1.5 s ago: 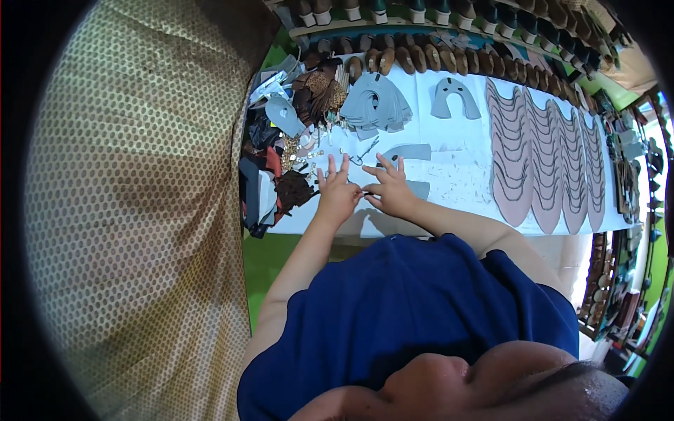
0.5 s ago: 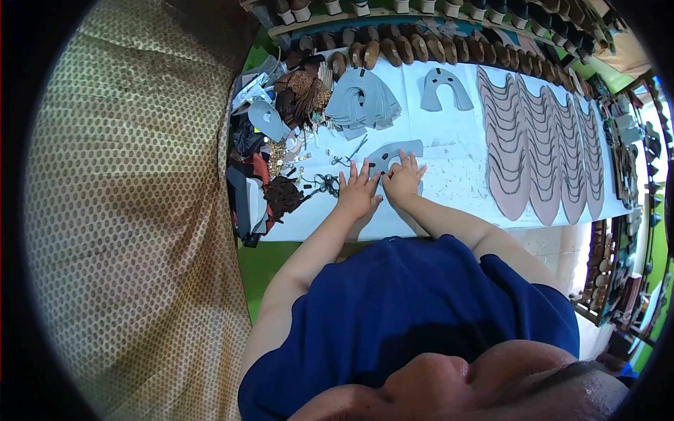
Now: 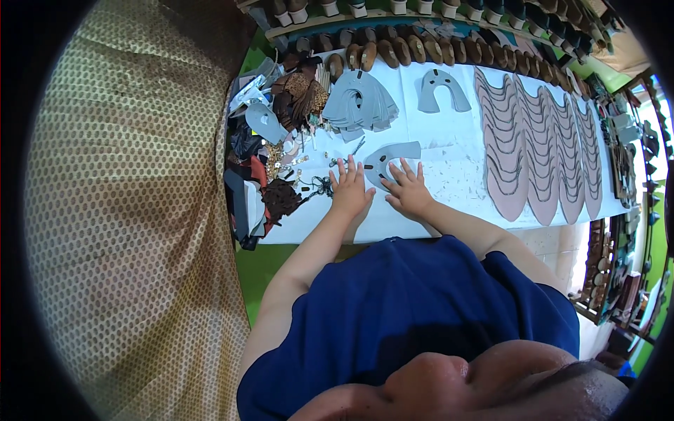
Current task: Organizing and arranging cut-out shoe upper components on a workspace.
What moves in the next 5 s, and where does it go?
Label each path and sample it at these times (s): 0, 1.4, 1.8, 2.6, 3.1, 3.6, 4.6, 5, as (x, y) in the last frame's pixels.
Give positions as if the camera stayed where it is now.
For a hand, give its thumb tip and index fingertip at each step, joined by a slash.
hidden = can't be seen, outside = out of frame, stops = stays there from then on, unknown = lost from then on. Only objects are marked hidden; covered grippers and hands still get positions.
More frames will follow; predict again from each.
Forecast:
left hand: (373, 190)/(361, 163) (378, 179)/(371, 177) (378, 178)/(374, 177) (375, 179)/(372, 175) (375, 180)/(374, 177) (374, 179)/(373, 177) (374, 178)/(365, 173) (376, 177)/(367, 173)

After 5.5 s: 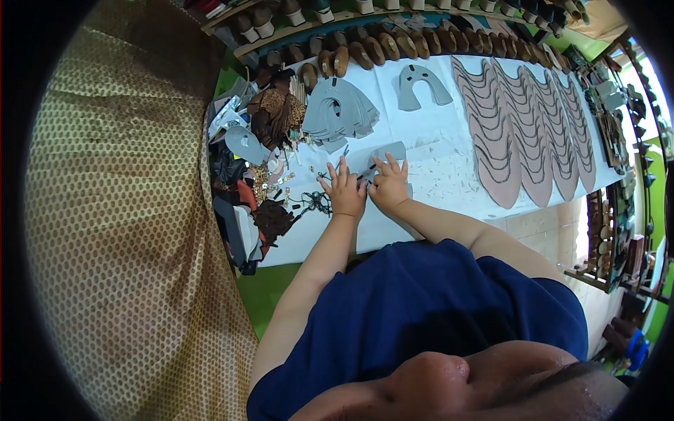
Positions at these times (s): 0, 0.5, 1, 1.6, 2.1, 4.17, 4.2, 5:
left hand: (365, 184)/(356, 181) (365, 184)/(356, 182) (366, 185)/(361, 185) (366, 185)/(364, 181) (364, 180)/(362, 177) (366, 175)/(357, 177) (364, 175)/(355, 177) (356, 176)/(341, 159)
right hand: (373, 186)/(377, 187) (374, 194)/(375, 189) (375, 199)/(372, 182) (375, 199)/(374, 188) (378, 198)/(376, 190) (387, 152)/(387, 136) (386, 151)/(385, 135) (371, 185)/(361, 160)

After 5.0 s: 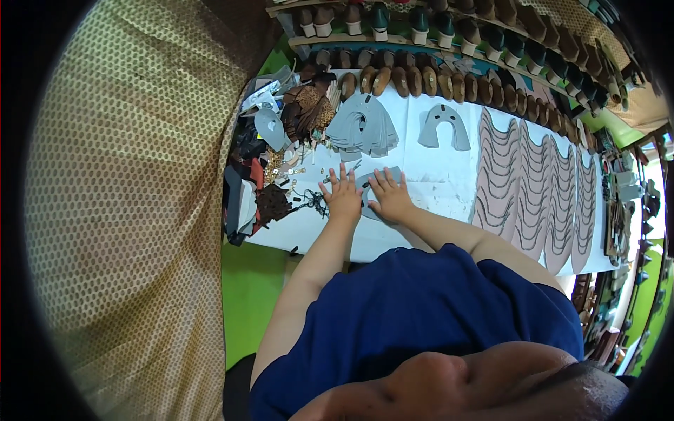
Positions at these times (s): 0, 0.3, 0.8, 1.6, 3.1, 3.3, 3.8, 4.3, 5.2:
grey U-shaped shoe upper piece: (365, 189) (363, 193) (361, 189) hidden (414, 189) (439, 185) (443, 153) (438, 120) (444, 115)
left hand: (361, 190)/(353, 170) (319, 214)/(302, 194) (317, 220)/(303, 199) unknown
right hand: (372, 203)/(371, 177) (379, 196)/(383, 169) (361, 216)/(364, 184) unknown

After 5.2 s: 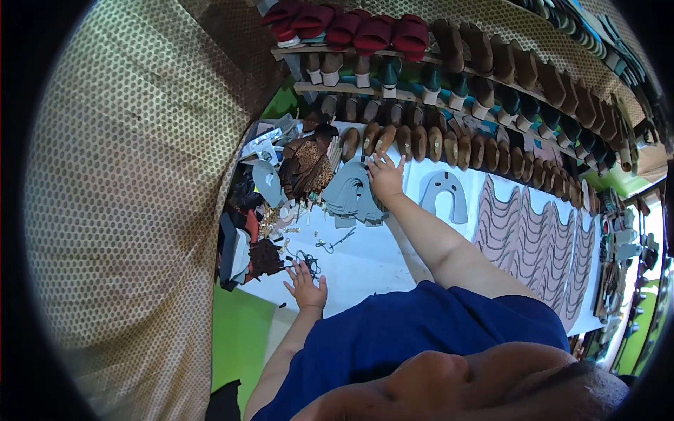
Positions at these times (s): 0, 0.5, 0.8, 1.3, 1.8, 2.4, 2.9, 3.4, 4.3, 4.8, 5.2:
grey U-shaped shoe upper piece: (359, 176) (376, 231) (402, 262) (373, 265) stops
left hand: (323, 278)/(301, 261) (324, 274)/(301, 258) (325, 274)/(302, 257) (325, 273)/(303, 257) (328, 273)/(302, 257) (330, 272)/(304, 256) (330, 273)/(301, 262) (331, 274)/(302, 261) (330, 276)/(312, 257) (378, 274)/(381, 254) (376, 272)/(373, 249)
right hand: (370, 174)/(369, 163) (389, 225)/(382, 225) (387, 253)/(385, 251) (372, 273)/(363, 250) (342, 252)/(337, 246) (347, 226)/(344, 216) (300, 240)/(295, 235) (296, 234)/(296, 229) (389, 247)/(389, 246) (388, 249)/(387, 248) (386, 257)/(385, 251)

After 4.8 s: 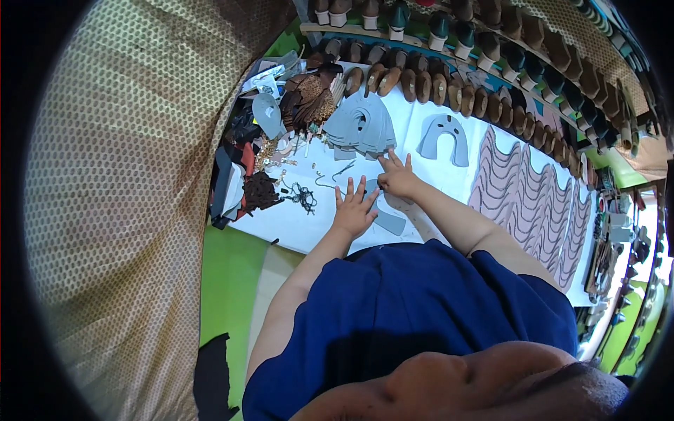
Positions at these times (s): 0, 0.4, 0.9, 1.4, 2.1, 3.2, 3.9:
left hand: (375, 212)/(379, 191) (373, 210)/(371, 186) (370, 206)/(360, 180) (366, 202)/(357, 185) (375, 191)/(372, 191) (372, 193)/(371, 196) (370, 193)/(369, 196)

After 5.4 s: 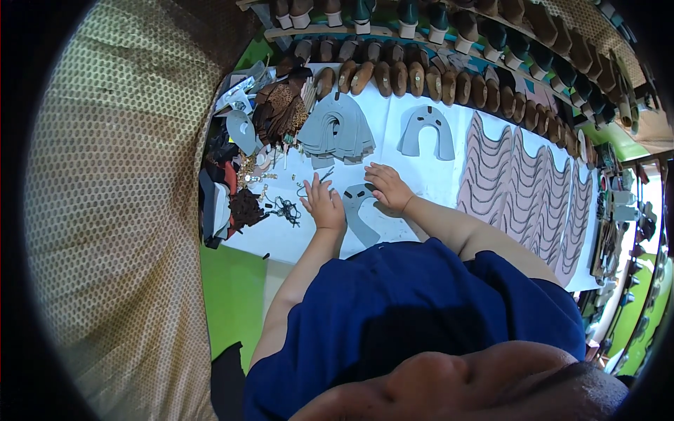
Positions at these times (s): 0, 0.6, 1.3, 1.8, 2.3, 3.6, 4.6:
small black loop strip: hidden hidden hidden hidden (302, 204) (356, 206) (356, 202)
left hand: (336, 194)/(332, 183) (356, 211)/(357, 189) (261, 229)/(252, 218) (267, 214)/(267, 215) (298, 207)/(299, 204) (344, 225)/(350, 206) (353, 205)/(352, 201)
right hand: (372, 195)/(367, 179) (371, 197)/(369, 180) (370, 193)/(370, 177) (374, 193)/(375, 175) (319, 217)/(320, 202) (360, 217)/(359, 213) (358, 227)/(357, 209)

